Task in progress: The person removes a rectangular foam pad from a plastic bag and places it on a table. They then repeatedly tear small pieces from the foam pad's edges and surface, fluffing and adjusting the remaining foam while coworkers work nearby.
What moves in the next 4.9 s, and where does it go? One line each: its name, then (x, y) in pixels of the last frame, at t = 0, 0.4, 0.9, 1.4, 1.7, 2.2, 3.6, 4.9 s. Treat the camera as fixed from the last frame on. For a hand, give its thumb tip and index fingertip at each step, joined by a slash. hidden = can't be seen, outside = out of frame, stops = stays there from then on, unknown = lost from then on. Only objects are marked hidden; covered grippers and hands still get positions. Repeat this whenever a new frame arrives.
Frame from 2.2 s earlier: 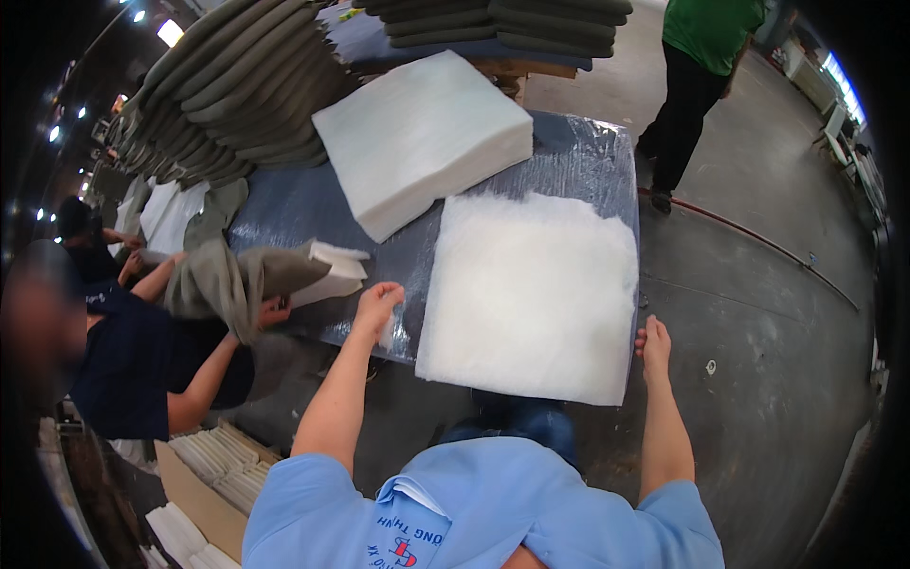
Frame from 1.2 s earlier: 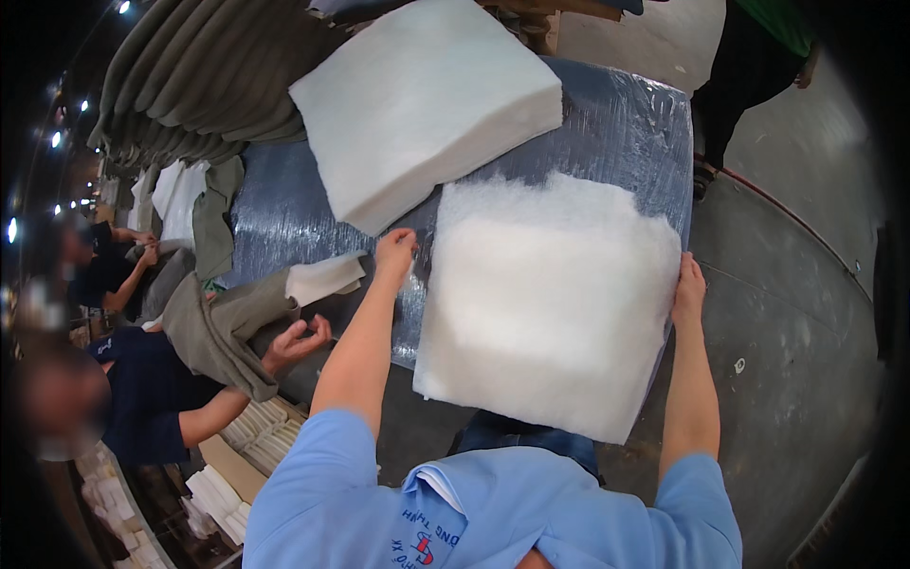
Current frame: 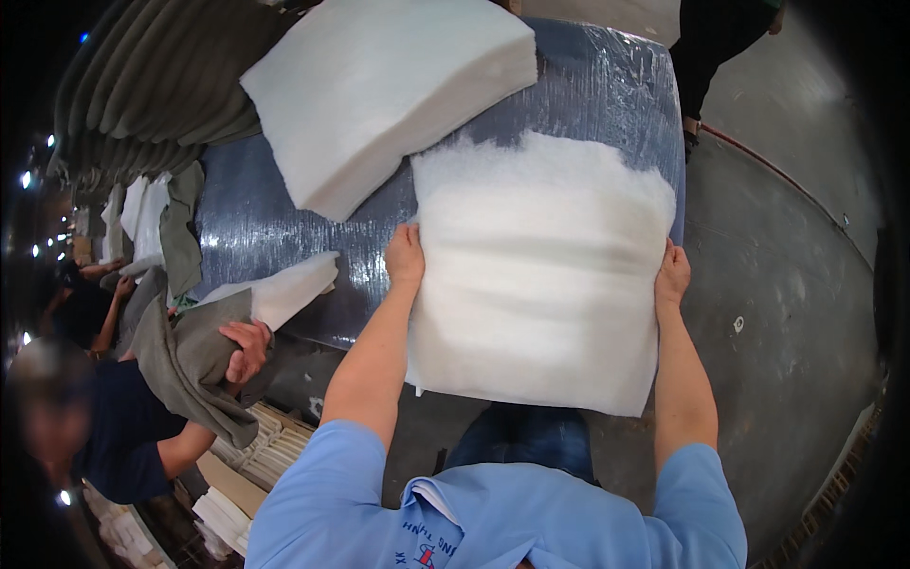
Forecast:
left hand: (415, 222)/(413, 231) (392, 258)/(399, 265) (412, 264)/(416, 269) (417, 315)/(419, 309) (414, 334)/(418, 330) (412, 345)/(414, 337) (414, 295)/(418, 296) (427, 352)/(429, 350)
right hand: (666, 232)/(663, 249) (683, 262)/(663, 265) (666, 266)/(661, 285) (659, 309)/(655, 317) (657, 329)/(646, 334) (652, 351)/(647, 356) (655, 313)/(654, 317) (628, 371)/(633, 361)

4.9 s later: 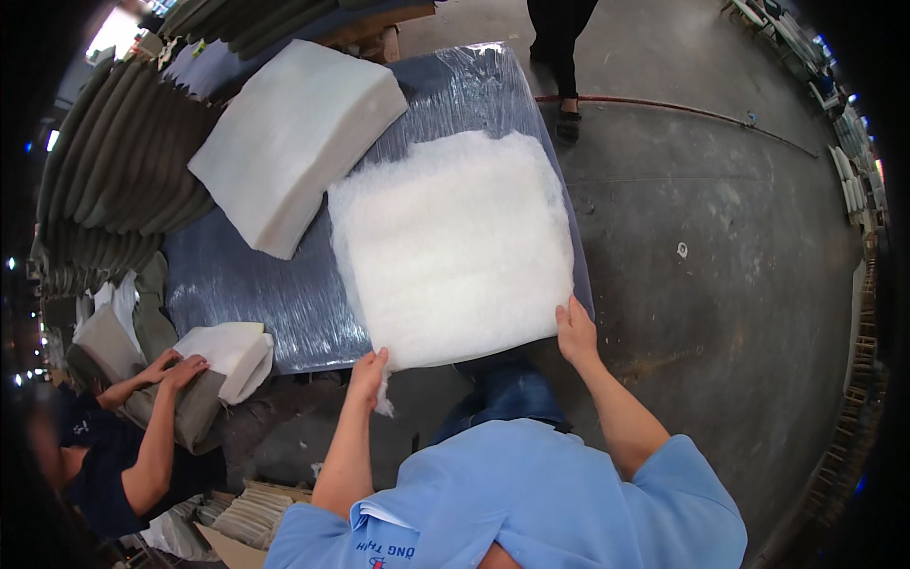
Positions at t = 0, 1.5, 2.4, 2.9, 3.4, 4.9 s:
left hand: (383, 346)/(387, 349) (362, 251)/(361, 258) (344, 221)/(347, 231) (345, 209)/(350, 227) (339, 211)/(334, 221) (335, 257)/(350, 267)
right hand: (564, 299)/(570, 295) (528, 208)/(545, 213) (540, 170)/(547, 173) (534, 148)/(534, 158) (526, 147)/(529, 148) (542, 178)/(543, 184)

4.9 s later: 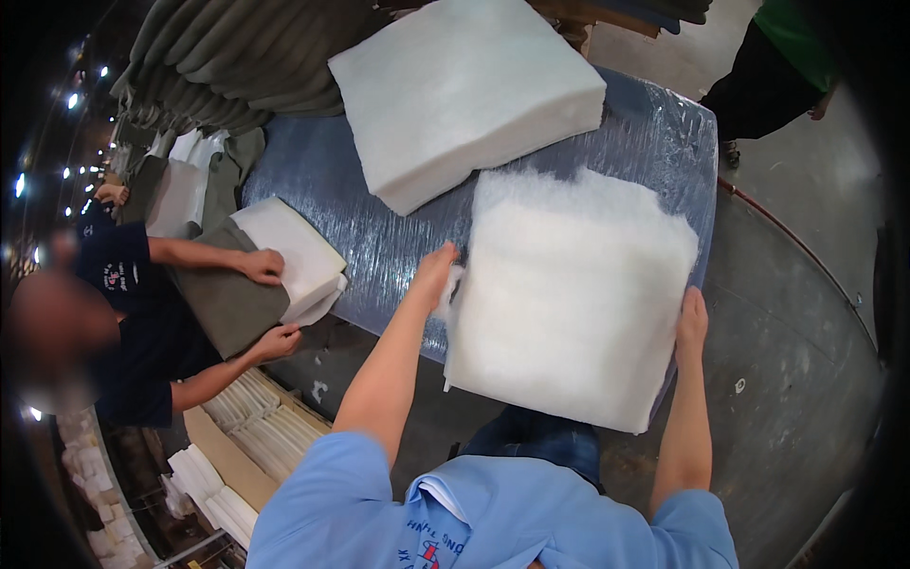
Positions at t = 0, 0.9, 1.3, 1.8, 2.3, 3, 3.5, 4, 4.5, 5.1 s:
white foam pad covered with fiber batting: (569, 296) (561, 295) (561, 295) (575, 298) (563, 293) (572, 296) (577, 297) (585, 310) (589, 303) (594, 308)
left hand: (458, 243)/(466, 256) (439, 294)/(447, 299) (423, 317)/(430, 323) (451, 333)/(464, 344) (441, 322)/(454, 329) (455, 333)/(465, 335) (453, 341)/(455, 348) (603, 425)/(628, 392) (616, 422)/(651, 384) (613, 419)/(643, 391)
right hand: (687, 286)/(682, 286) (685, 323)/(669, 326) (688, 330)/(672, 335) (687, 315)/(671, 329) (679, 295)/(669, 302) (676, 344)/(666, 345) (674, 365)/(653, 367) (670, 353)/(650, 353) (644, 355)/(645, 354) (677, 336)/(650, 342)

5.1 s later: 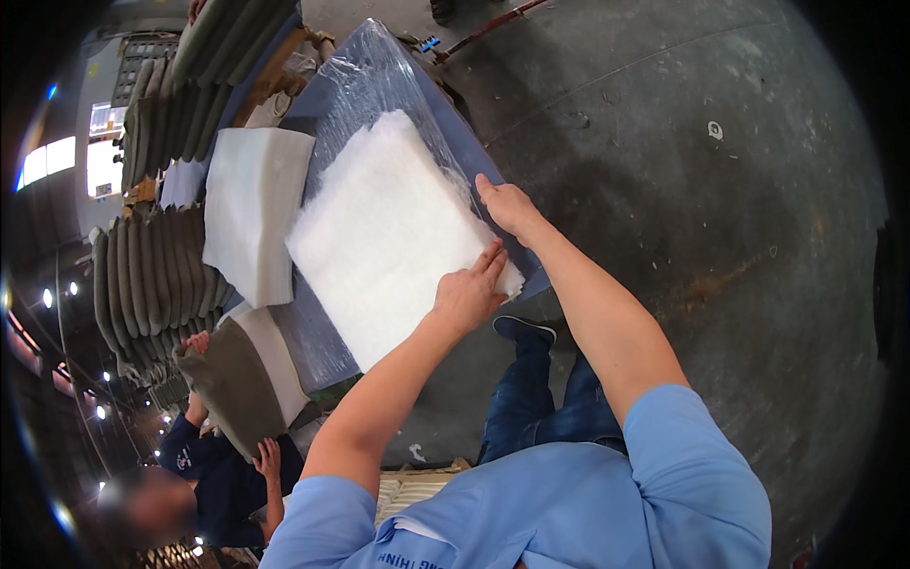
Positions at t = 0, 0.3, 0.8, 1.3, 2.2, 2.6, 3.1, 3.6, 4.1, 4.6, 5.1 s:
wispy strip of white fiber: hidden hidden hidden hidden hidden hidden hidden hidden (539, 194) (514, 246) (599, 263)
left hand: (502, 298)/(502, 249) (515, 317)/(518, 276) (489, 311)/(485, 262) (495, 305)/(505, 257) (509, 313)/(507, 276) (517, 310)/(517, 273) (520, 317)/(518, 287) (460, 237)/(455, 208) (474, 218)/(467, 200) (481, 265)/(484, 243) (493, 260)/(486, 247)
right hand: (471, 181)/(482, 205) (479, 189)/(486, 217) (505, 245)/(510, 263) (510, 250)/(517, 251) (495, 218)/(487, 230) (489, 196)/(482, 218) (483, 212)/(481, 222) (470, 192)/(461, 181) (553, 173)/(558, 175) (516, 234)/(508, 222) (616, 260)/(616, 258)

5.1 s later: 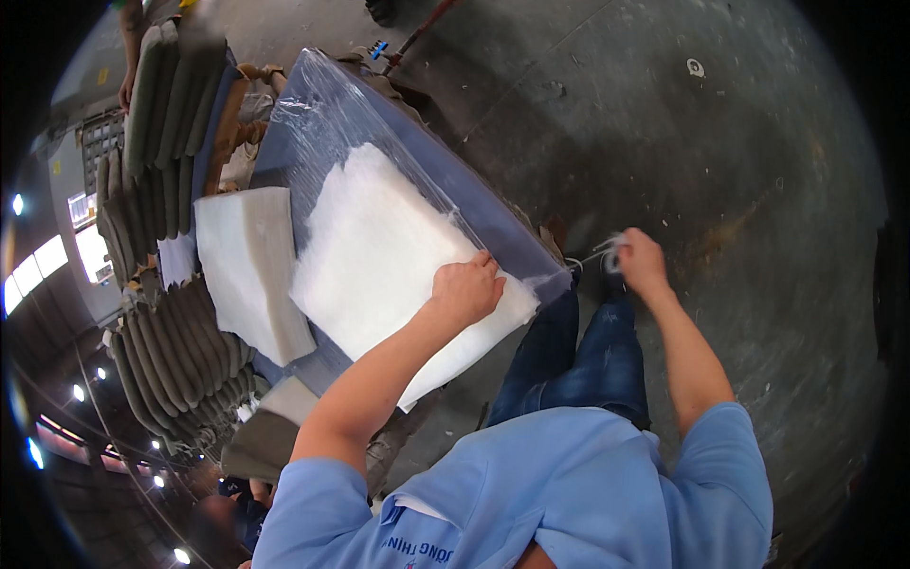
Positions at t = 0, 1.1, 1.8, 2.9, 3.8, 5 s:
white foam pad covered with fiber batting: (398, 270) (397, 276) (410, 274) (413, 267) (407, 277) (403, 288)
wispy strip of white fiber: (609, 252) (565, 268) (498, 185) (518, 199) hidden hidden
left hand: (501, 280)/(491, 266) (532, 327)/(529, 300) (550, 301)/(545, 277) (385, 368)/(401, 359) (309, 299)/(335, 298) (320, 303)/(337, 304)
right hand: (625, 245)/(625, 243) (563, 265)/(563, 260) (505, 175)/(508, 172) (487, 183)/(497, 173) (412, 144)/(445, 151) (387, 198)/(417, 183)

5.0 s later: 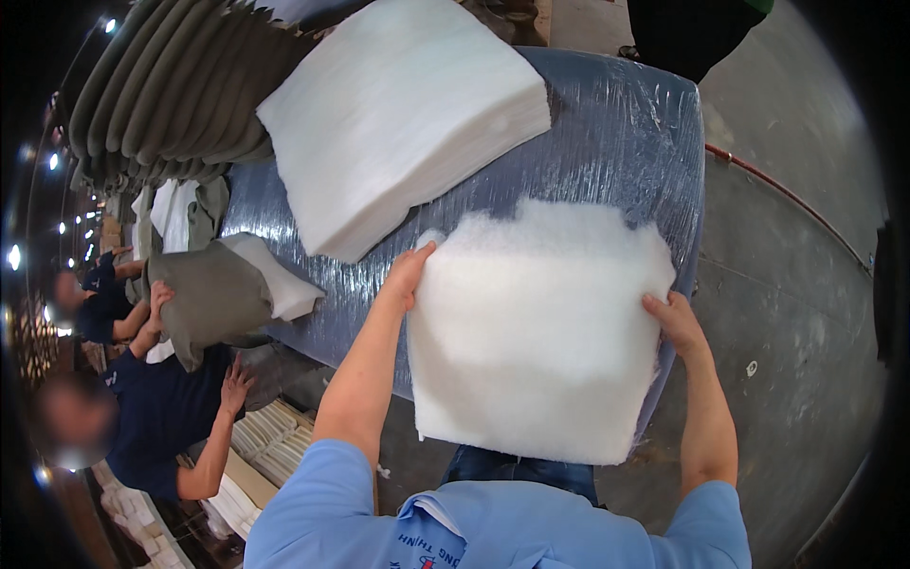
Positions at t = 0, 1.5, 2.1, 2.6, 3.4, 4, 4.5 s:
white foam pad covered with fiber batting: (537, 339) (388, 431) (404, 481) (396, 468) (404, 459) (409, 457) (408, 464)
left hand: (431, 242)/(433, 253) (394, 455)/(418, 421) (399, 487)/(345, 461) (330, 478)/(327, 434) (371, 463)/(303, 446) (365, 484)/(314, 448) (418, 509)/(340, 490)
right hand: (641, 298)/(643, 296) (472, 492)/(458, 465) (407, 451)/(401, 430) (399, 451)/(381, 424) (382, 444)/(382, 432) (364, 423)/(390, 414) (361, 424)/(387, 414)

